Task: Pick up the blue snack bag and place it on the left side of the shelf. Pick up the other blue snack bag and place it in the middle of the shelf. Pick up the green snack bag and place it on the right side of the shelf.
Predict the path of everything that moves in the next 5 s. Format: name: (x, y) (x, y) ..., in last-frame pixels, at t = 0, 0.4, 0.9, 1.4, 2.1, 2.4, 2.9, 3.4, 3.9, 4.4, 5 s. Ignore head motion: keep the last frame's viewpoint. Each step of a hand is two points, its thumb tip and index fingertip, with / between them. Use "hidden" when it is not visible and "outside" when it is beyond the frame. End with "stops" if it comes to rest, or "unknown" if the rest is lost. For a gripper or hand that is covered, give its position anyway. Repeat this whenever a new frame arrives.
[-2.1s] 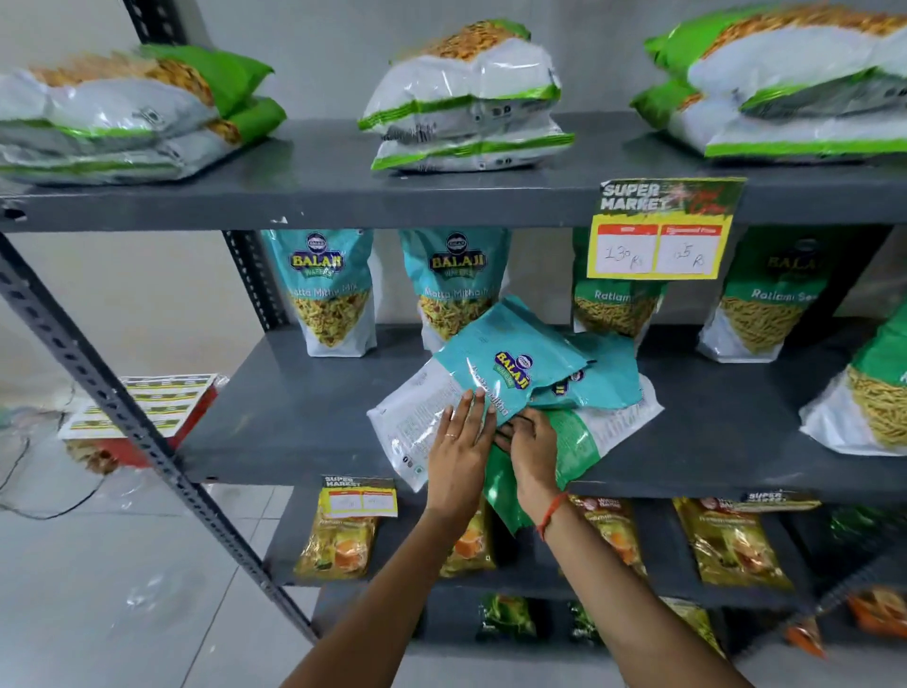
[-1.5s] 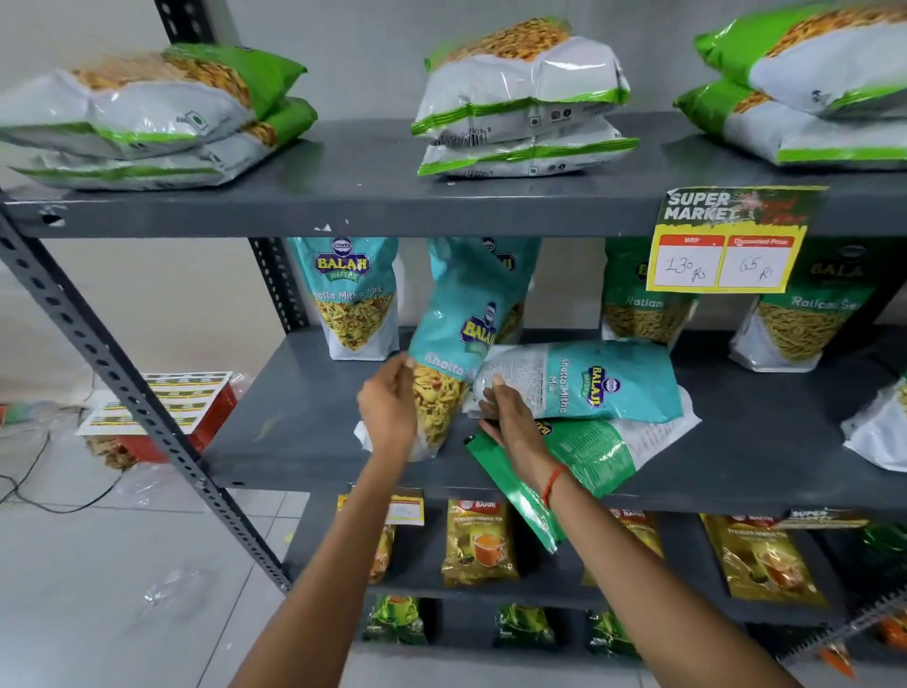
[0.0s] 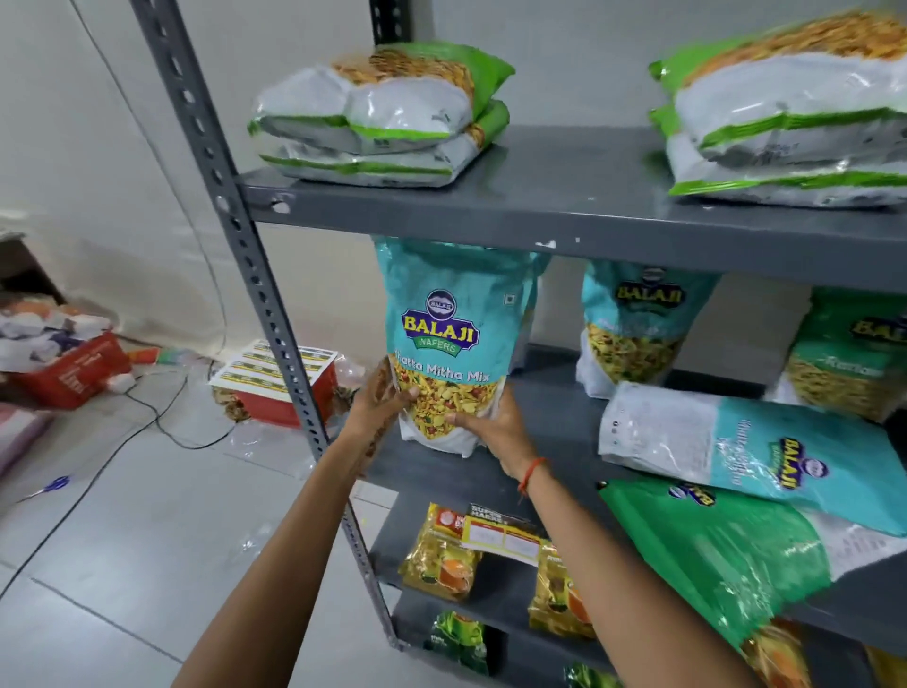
blue Balaji Khatta Mitha snack bag: (448, 345) (431, 348) (416, 350) stops
blue Balaji Khatta Mitha snack bag: (751, 454) (751, 454) (751, 454) (710, 440) (656, 385) (672, 411) (609, 376) (585, 379) (573, 382) stops
green Balaji Ratlami Sev snack bag: (744, 546) (744, 546) (744, 546) (744, 546) (744, 546) (744, 546) (744, 546) (744, 546) (756, 528) (777, 522) outside
left hand: (415, 396)/(404, 365) (409, 410)/(387, 374) (572, 456)/(550, 400) (684, 474)/(710, 430) (619, 374)/(626, 377) (664, 491)/(636, 428) (574, 433)/(566, 387) (566, 437)/(520, 392) (738, 543)/(715, 489) (750, 538)/(705, 486) outside/(876, 515)
right hand: (450, 427)/(473, 382) (431, 423)/(456, 377) (587, 429)/(620, 395) (829, 533)/(832, 513) (686, 449)/(700, 415) (733, 478)/(730, 441) (619, 472)/(638, 417) (593, 466)/(623, 415) (769, 601)/(802, 503) (884, 558)/(826, 521) outside

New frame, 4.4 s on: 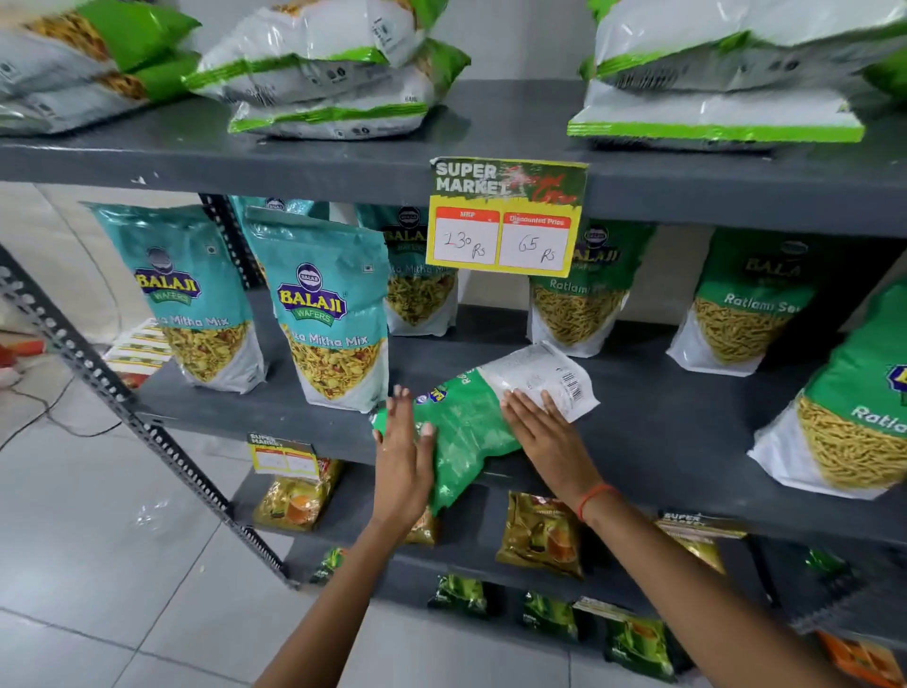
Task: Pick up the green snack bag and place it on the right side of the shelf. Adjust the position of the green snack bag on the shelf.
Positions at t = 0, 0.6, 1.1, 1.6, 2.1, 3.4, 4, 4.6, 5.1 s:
green Balaji Ratlami Sev snack bag: (482, 414) (559, 378) (584, 363) (618, 359) (607, 356) (607, 356) (607, 356) (603, 354) (579, 360)
green Balaji Ratlami Sev snack bag: (855, 409) (855, 409) (855, 409) (855, 409) (855, 409) (808, 385) (820, 390) (858, 401) (858, 401)
left hand: (426, 423)/(405, 389) (531, 430)/(527, 396) (549, 437)/(542, 393) (576, 406)/(557, 367) (722, 413)/(694, 354) (768, 477)/(725, 423) (786, 480)/(731, 418) (606, 403)/(529, 348) (554, 438)/(531, 403)
right hand: (533, 428)/(508, 408) (598, 392)/(586, 375) (586, 448)/(594, 413) (609, 434)/(617, 395) (768, 396)/(809, 356) (788, 475)/(822, 444) (823, 461)/(847, 446) (613, 415)/(646, 383) (581, 417)/(594, 397)

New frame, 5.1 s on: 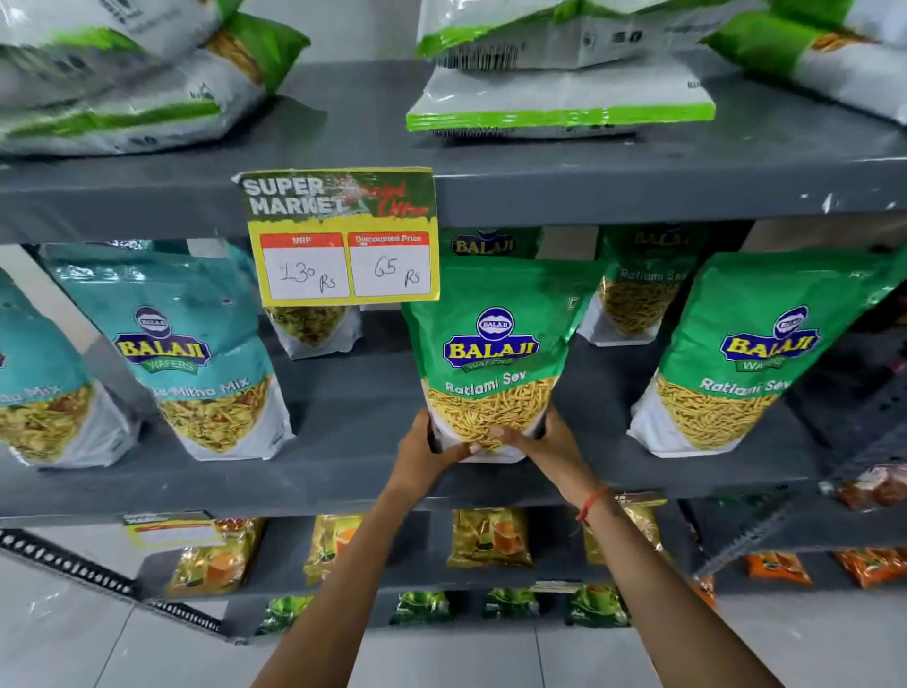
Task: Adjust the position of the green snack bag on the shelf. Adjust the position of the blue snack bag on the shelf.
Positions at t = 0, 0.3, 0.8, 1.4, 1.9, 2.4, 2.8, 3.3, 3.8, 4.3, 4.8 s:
blue Balaji Khatta Mitha snack bag: (50, 380) (50, 380) (50, 380) (50, 380) (50, 380) (50, 380) (50, 380) (50, 380) (50, 380) (49, 357) (96, 356)
blue Balaji Khatta Mitha snack bag: (181, 357) (181, 357) (181, 357) (181, 357) (181, 357) (181, 357) (221, 348) (276, 359) (232, 362) stops
left hand: (477, 445)/(449, 411) (428, 380)/(426, 367) (432, 406)/(438, 399) (456, 448)/(447, 426) (461, 461)/(445, 427) (247, 402)/(174, 357) (202, 451)/(190, 416) (254, 464)/(240, 435) (202, 448)/(160, 404) (21, 443)/outside (48, 465)/(27, 429)
right hand: (499, 421)/(511, 394) (554, 372)/(549, 361) (541, 390)/(531, 384) (507, 450)/(520, 411) (497, 448)/(532, 406) (295, 384)/(335, 346) (224, 435)/(266, 396) (271, 447)/(311, 407) (243, 411)/(300, 375) (32, 435)/(107, 379) (66, 454)/(124, 405)

